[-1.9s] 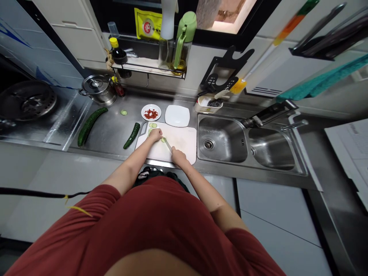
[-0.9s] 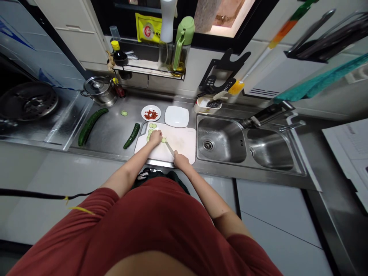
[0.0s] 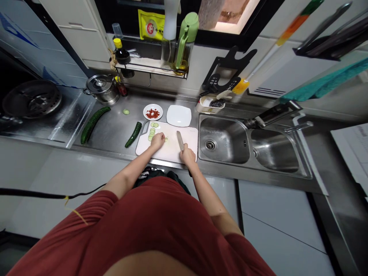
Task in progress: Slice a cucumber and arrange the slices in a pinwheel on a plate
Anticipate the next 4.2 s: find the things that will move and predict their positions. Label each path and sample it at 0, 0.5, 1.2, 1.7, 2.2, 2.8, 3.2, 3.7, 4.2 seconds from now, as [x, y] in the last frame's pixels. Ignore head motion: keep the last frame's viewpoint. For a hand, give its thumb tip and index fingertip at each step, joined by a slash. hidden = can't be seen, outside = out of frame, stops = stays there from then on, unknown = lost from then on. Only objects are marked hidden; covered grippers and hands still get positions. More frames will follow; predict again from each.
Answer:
kitchen knife with black handle: [182, 146] [181, 146] [182, 148] [182, 148] [184, 150] [184, 149] [184, 149] [182, 148] [175, 150]
round cucumber slice: [166, 140] [156, 142] [151, 139] hidden hidden hidden hidden hidden hidden
round cucumber slice: [156, 125] [156, 125] [156, 125] [156, 125] [156, 125] [157, 125] [163, 132] [164, 136] [164, 136]
left hand: [163, 139]/[165, 139] [155, 141]/[155, 140] [148, 140]/[149, 139] [153, 129]/[153, 126] [156, 127]/[155, 125] [154, 126]/[155, 124] [161, 131]/[162, 129] [163, 132]/[166, 131] [162, 133]/[164, 131]
right hand: [183, 152]/[184, 147] [183, 152]/[183, 148] [182, 153]/[183, 148] [182, 156]/[185, 147] [185, 157]/[188, 155] [185, 155]/[189, 157] [184, 155]/[188, 156] [183, 155]/[186, 156] [178, 156]/[180, 156]

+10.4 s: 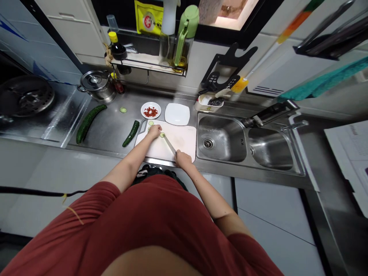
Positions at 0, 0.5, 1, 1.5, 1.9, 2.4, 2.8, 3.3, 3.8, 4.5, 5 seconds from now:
kitchen knife with black handle: [173, 149] [171, 147] [174, 151] [180, 146] stops
round cucumber slice: [163, 136] [162, 135] [162, 135] [163, 134] [163, 135] [162, 138] [151, 142] stops
left hand: [159, 132]/[161, 130] [160, 132]/[161, 130] [159, 132]/[161, 130] [160, 134]/[162, 132] [161, 135]/[162, 133] [159, 138]/[161, 137] [148, 142]/[148, 140] [145, 142]/[145, 141] [147, 130]/[147, 128] [150, 125]/[150, 122] [151, 122]/[152, 121]

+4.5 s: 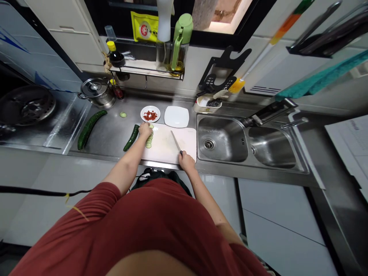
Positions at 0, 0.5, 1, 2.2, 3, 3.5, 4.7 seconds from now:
kitchen knife with black handle: [178, 147] [178, 147] [179, 147] [174, 154] [176, 157] [174, 155] [174, 154]
round cucumber slice: [151, 126] [154, 126] [165, 139] stops
left hand: [150, 128]/[150, 126] [151, 126]/[152, 125] [163, 140]/[163, 137] stops
right hand: [180, 155]/[182, 155] [180, 155]/[182, 155] [181, 154]/[183, 154] [177, 161]/[179, 161] [180, 165]/[182, 165] [177, 161]/[180, 161] [177, 160]/[180, 160]

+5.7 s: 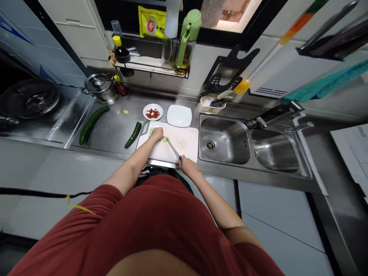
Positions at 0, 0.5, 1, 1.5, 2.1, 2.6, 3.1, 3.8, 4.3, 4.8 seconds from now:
kitchen knife with black handle: [176, 153] [176, 154] [175, 153] [178, 154] [179, 158] [180, 152] [180, 150] [178, 150] [193, 147] [194, 147]
round cucumber slice: [166, 140] [165, 139] [165, 139] [165, 138] [166, 138] [166, 138] [163, 142] [150, 145] [150, 146] hidden
left hand: [163, 137]/[163, 134] [163, 137]/[163, 134] [164, 138]/[163, 134] [163, 137]/[162, 134] [164, 138]/[165, 136] [165, 139]/[165, 137] [162, 140]/[163, 138] [147, 145]/[147, 144] [147, 146]/[147, 143] [151, 140]/[152, 138]
right hand: [179, 161]/[182, 160] [179, 160]/[181, 160] [178, 159]/[181, 159] [181, 163]/[183, 163] [182, 165]/[184, 165] [181, 160]/[183, 161] [180, 157]/[182, 159] [179, 157]/[181, 158] [192, 153]/[193, 154] [194, 151]/[194, 154]

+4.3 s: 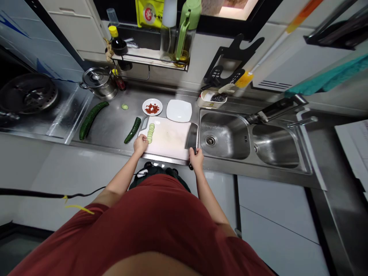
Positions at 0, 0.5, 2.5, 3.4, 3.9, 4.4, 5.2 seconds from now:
white square plate: [179, 110] [179, 110] [180, 110] [172, 129] [171, 134] stops
left hand: [146, 141]/[146, 139] [150, 135]/[151, 133] [168, 115]/[168, 117] [158, 135]/[158, 136] [157, 143]/[157, 143] [157, 144]/[157, 144] [150, 141]/[146, 140]

